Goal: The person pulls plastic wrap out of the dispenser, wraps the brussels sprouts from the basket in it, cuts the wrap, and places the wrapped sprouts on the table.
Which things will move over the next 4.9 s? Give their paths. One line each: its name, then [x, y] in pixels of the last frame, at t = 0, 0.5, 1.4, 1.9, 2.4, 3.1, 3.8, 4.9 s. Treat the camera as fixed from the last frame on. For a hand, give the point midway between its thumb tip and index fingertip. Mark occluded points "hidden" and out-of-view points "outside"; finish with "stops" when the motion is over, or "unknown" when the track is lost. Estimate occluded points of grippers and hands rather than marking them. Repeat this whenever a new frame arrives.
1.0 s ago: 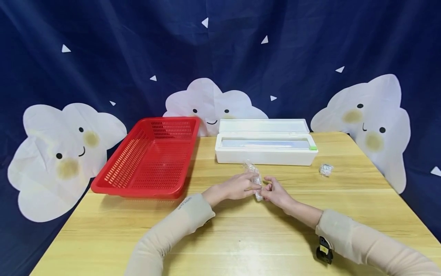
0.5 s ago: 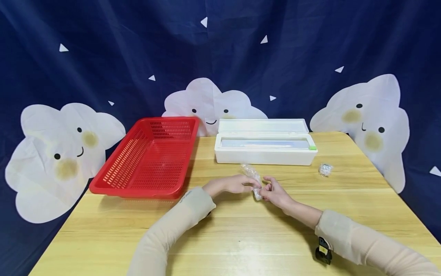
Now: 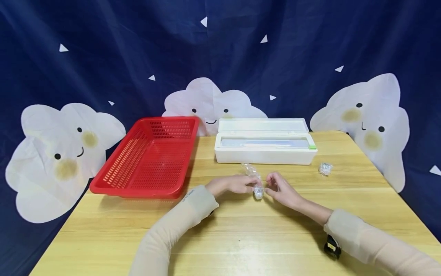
right hand: [264, 188] [257, 193] [260, 203] [263, 194] [264, 185] [263, 195] [261, 191] [262, 189]

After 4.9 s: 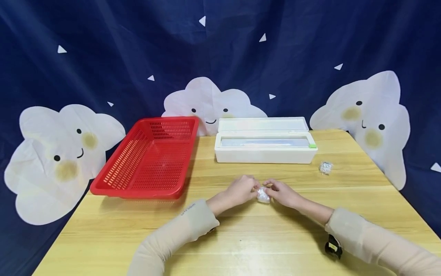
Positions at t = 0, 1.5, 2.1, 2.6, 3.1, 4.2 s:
plastic-wrapped brussels sprout: [263, 196] [261, 193] [262, 193] [261, 194] [263, 192] [272, 188]
right hand: [263, 189] [266, 191] [263, 197] [259, 195] [262, 197] [273, 192]

